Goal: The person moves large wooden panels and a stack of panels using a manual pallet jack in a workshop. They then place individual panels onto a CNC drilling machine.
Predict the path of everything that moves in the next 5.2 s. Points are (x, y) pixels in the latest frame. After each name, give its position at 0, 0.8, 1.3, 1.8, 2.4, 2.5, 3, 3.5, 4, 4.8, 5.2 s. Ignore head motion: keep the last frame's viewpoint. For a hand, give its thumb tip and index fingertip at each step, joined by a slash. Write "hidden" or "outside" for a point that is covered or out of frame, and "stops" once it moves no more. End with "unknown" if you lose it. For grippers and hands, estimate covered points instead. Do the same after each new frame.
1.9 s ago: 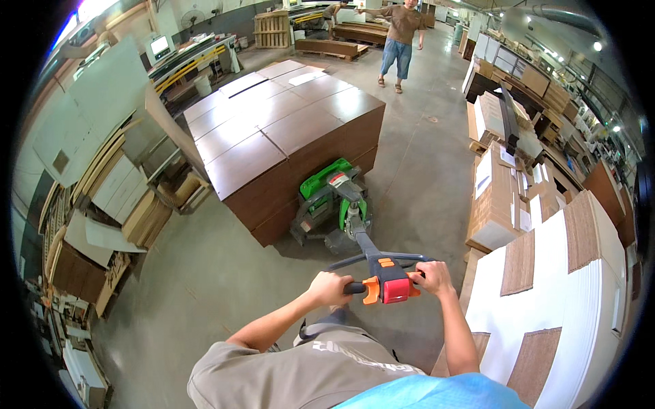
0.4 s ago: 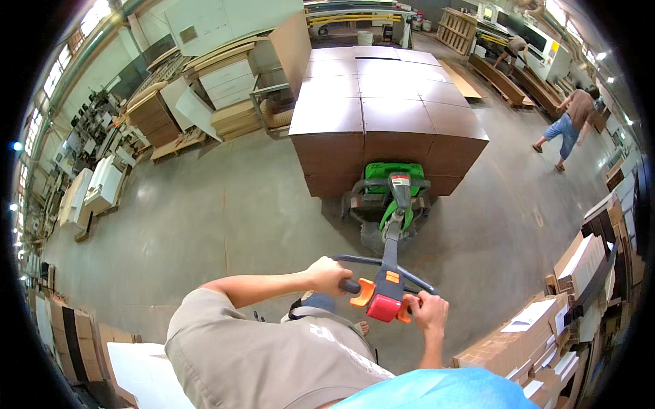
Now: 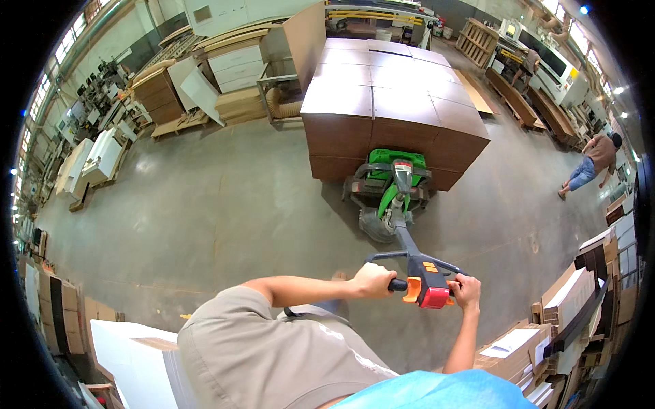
green pallet jack with orange and red handle: (395, 210) (411, 226) (403, 221) (399, 215) (406, 209) (408, 208) (411, 206) (410, 211) (404, 210) (397, 211) (395, 207)
large stack of brown wooden panels: (389, 107) (419, 156) (407, 162) (397, 165) (403, 162) (405, 162) (409, 161) (410, 168) (404, 168) (400, 170) (398, 168)
left hand: (390, 291)/(387, 283) (373, 258)/(374, 253) (367, 244)/(367, 242) (385, 232)/(386, 229) (413, 234)/(414, 232) (420, 234)/(419, 231) (426, 230)/(425, 226) (424, 233)/(422, 231) (416, 233)/(416, 230) (371, 220)/(374, 218) (368, 218)/(371, 216)
right hand: (448, 281)/(457, 287) (412, 263)/(415, 266) (398, 256)/(402, 255) (412, 238)/(415, 239) (437, 228)/(440, 228) (442, 225)/(445, 225) (443, 217)/(445, 212) (440, 220)/(442, 218) (436, 221)/(437, 220) (394, 230)/(396, 230) (394, 226)/(396, 228)

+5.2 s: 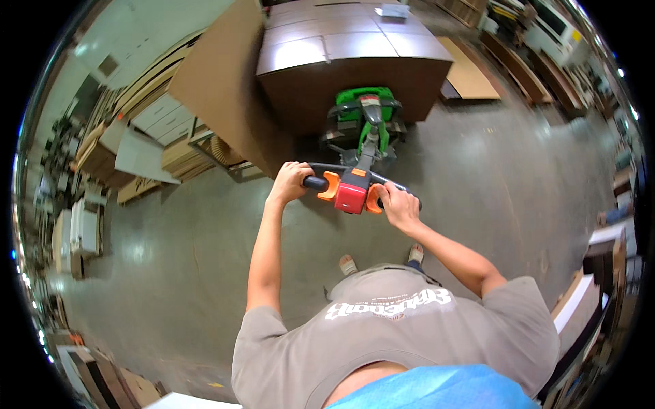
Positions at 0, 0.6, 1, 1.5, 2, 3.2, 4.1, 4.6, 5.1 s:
green pallet jack with orange and red handle: (368, 141) (356, 136) (369, 142) (379, 148) (397, 153) (399, 51) stops
large stack of brown wooden panels: (350, 59) (328, 58) (345, 72) (363, 85) (386, 92) (341, 83) stops
left hand: (305, 184)/(312, 178) (314, 185)/(319, 181) (317, 175)/(321, 173) (329, 180)/(332, 177) (364, 185)/(367, 181) (442, 21)/(436, 24) (432, 60)/(429, 63) (414, 42)/(413, 44) (415, 30)/(413, 32)
right hand: (378, 186)/(388, 193) (378, 189)/(390, 197) (369, 189)/(380, 193) (376, 194)/(385, 196) (419, 188)/(427, 188) (471, 90)/(472, 94) (458, 35)/(458, 38) (446, 31)/(446, 32) (438, 27)/(439, 27)

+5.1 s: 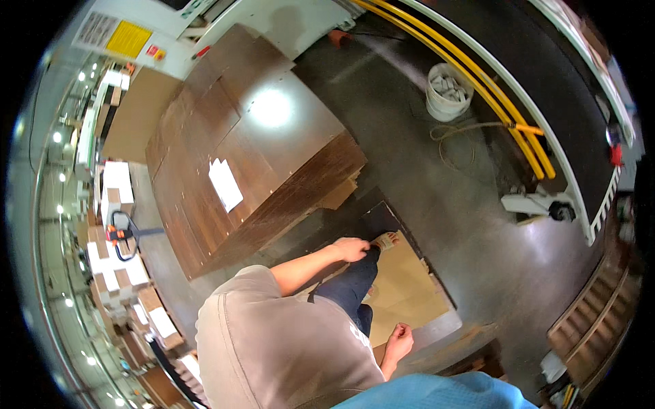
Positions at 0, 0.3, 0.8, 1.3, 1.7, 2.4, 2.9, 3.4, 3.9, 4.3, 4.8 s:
green pallet jack with orange and red handle: (131, 234) (131, 234) (131, 234) (131, 234) (131, 234) (131, 239) (119, 243) (125, 245) (126, 249) (129, 249) (132, 251)
large stack of brown wooden panels: (246, 153) (246, 153) (246, 153) (246, 153) (246, 153) (246, 153) (246, 153) (106, 229) (107, 231) stops
left hand: (364, 255)/(366, 249) (325, 266)/(328, 256) (248, 335)/(247, 330) (185, 345)/(182, 340) (150, 317)/(147, 312) (114, 269)/(112, 263) (101, 235)/(97, 232) (112, 248)/(113, 245) (116, 259)/(117, 256) (120, 260)/(120, 257) (122, 259)/(122, 256)
right hand: (398, 326)/(400, 326) (398, 310)/(402, 309) (275, 287)/(288, 284) (179, 313)/(180, 308) (134, 273)/(136, 268) (103, 241)/(113, 235) (103, 253)/(108, 253) (113, 265)/(118, 269) (117, 274)/(121, 278) stops

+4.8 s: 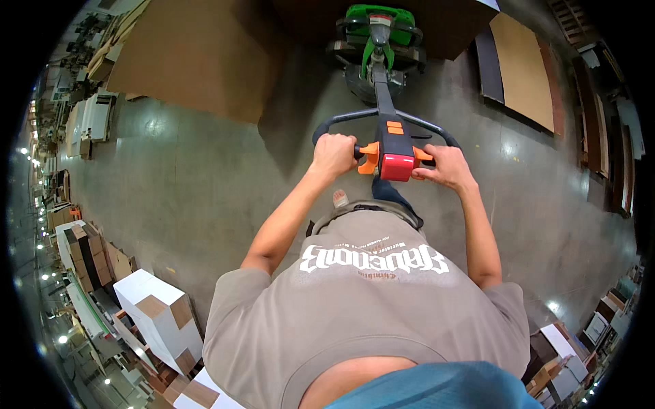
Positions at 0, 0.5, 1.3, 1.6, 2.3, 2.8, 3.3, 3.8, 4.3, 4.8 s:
green pallet jack with orange and red handle: (381, 77) (379, 77) (379, 69) (377, 66) (380, 69) (380, 68) (381, 69) (385, 69) (383, 75) (347, 77)
left hand: (354, 154)/(346, 151) (361, 164)/(397, 119) (360, 157)/(387, 107) (360, 159)/(384, 106) (363, 160)/(385, 107) (362, 157)/(386, 106) (347, 156)/(361, 111) (348, 143)/(355, 116) (335, 57)/(340, 41) (312, 83)/(287, 79)
right hand: (412, 172)/(430, 157) (418, 174)/(434, 158) (421, 169)/(423, 127) (422, 170)/(420, 127) (424, 170)/(420, 130) (421, 171)/(421, 131) (407, 168)/(414, 132) (405, 164)/(413, 136) (479, 123)/(489, 112) (446, 276)/(444, 281)

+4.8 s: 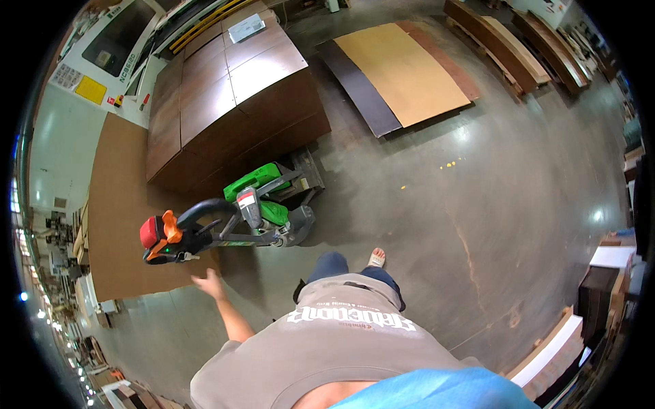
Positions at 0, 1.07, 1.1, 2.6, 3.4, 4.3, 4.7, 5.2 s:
left hand: (207, 269)/(191, 273) (374, 43)/(378, 40) (373, 42)/(377, 39) outside outside/(235, 6) (198, 42)/(205, 48) (173, 54)/(172, 58) (173, 55)/(171, 62)
right hand: (421, 341)/(424, 345) (437, 147)/(438, 153) (436, 149)/(438, 154) outside outside (185, 33)/(183, 36) (176, 54)/(177, 58) (175, 58)/(178, 63)

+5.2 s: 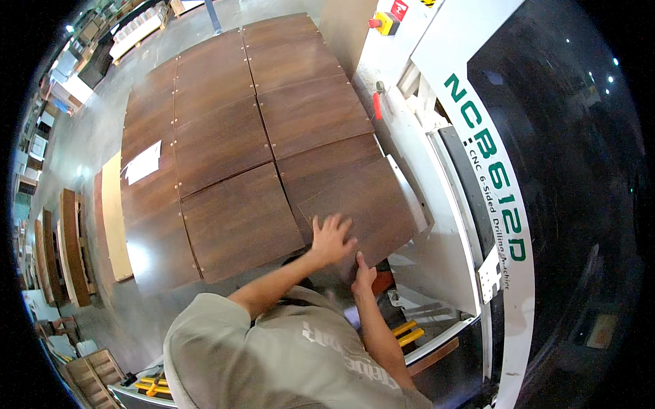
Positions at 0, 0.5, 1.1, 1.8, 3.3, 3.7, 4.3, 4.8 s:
small brown wooden panels (pair): (360, 215) (364, 226) (357, 209) (463, 368) (417, 391) (418, 389) (434, 381) (457, 380)
left hand: (353, 239)/(346, 216) (348, 207)/(331, 182) (330, 193)/(316, 177) (400, 313)/(402, 305) (479, 386)/(466, 372) (449, 373)/(460, 359) (436, 375)/(454, 354) (459, 380)/(471, 361)
right hand: (359, 251)/(364, 255) (359, 256)/(364, 260) (359, 241)/(365, 241) outside outside (375, 407)/outside (403, 392)/(411, 403) (434, 393)/(438, 402)

